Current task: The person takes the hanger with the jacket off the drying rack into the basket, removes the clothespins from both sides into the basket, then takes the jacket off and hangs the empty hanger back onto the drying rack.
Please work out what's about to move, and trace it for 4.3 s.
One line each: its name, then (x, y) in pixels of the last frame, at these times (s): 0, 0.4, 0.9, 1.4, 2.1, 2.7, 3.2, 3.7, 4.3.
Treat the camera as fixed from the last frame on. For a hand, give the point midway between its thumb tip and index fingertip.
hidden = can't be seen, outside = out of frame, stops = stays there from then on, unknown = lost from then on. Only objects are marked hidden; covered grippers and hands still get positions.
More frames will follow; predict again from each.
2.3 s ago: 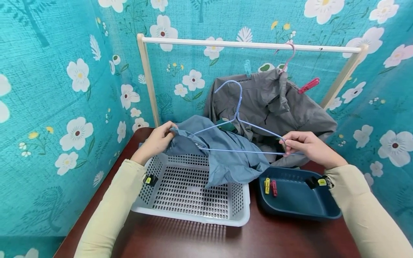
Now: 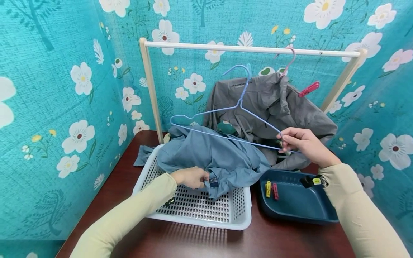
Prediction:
blue wire hanger: (236, 123) (235, 122) (238, 120) (237, 113) (219, 94) (203, 94) (190, 95) (180, 95) (181, 94)
left hand: (208, 186) (204, 173) (170, 121) (158, 107) (161, 115) stops
right hand: (283, 138) (283, 137) (285, 135) (282, 129) (261, 108) (243, 106) (232, 107) (219, 107) (215, 112)

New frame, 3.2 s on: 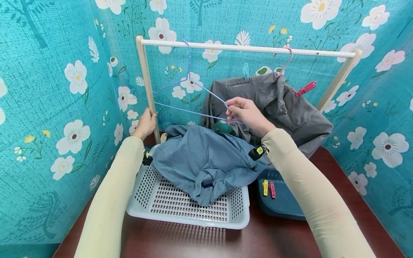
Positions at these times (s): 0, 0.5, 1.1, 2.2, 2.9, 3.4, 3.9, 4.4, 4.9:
blue wire hanger: (188, 95) (177, 94) (178, 93) (175, 92) stops
left hand: (158, 114) (159, 113) (158, 113) (158, 122) (172, 141) (178, 144) (178, 133) (189, 145) (206, 177)
right hand: (230, 106) (217, 107) (213, 111) (235, 127) (260, 149) (254, 153) (257, 147) (236, 149) (223, 175)

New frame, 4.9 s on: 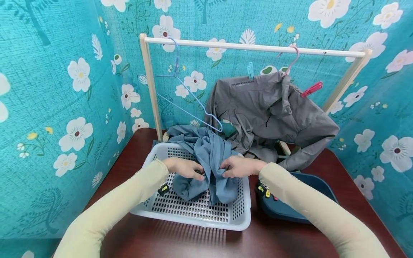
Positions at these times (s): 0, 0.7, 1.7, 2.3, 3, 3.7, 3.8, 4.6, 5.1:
left hand: (207, 177) (192, 136) (205, 146) (197, 140) (198, 164) (189, 135) (191, 136) (201, 135) (200, 140)
right hand: (225, 175) (237, 140) (230, 142) (231, 137) (220, 158) (226, 141) (226, 141) (224, 137) (224, 141)

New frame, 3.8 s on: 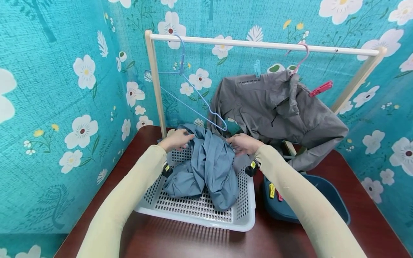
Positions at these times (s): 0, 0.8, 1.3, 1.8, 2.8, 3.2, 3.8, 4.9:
left hand: (195, 135) (206, 134) (205, 139) (209, 158) (193, 133) (196, 134) (206, 139) (198, 163)
right hand: (231, 140) (229, 137) (229, 140) (222, 160) (230, 141) (230, 143) (230, 137) (223, 161)

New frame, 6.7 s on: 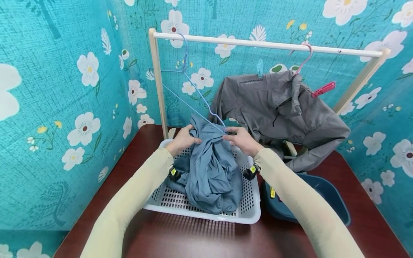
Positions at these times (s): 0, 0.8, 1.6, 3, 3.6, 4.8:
blue jacket: (209, 168) (206, 175) (206, 174) (206, 173) (204, 177) (203, 183)
left hand: (201, 132) (200, 153) (193, 145) (203, 135) (199, 135) (191, 152)
right hand: (228, 133) (223, 154) (227, 151) (223, 140) (214, 151) (211, 166)

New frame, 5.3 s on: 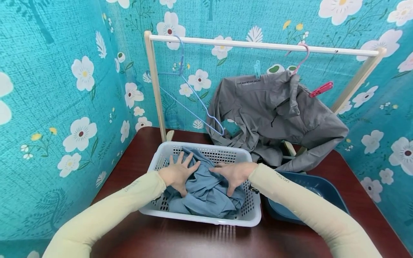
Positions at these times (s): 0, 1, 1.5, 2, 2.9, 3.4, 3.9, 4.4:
left hand: (198, 179) (196, 171) (193, 144) (172, 121) (165, 109) stops
right hand: (221, 183) (219, 175) (229, 154) (262, 136) (345, 109) (335, 115) (329, 126) (330, 123)

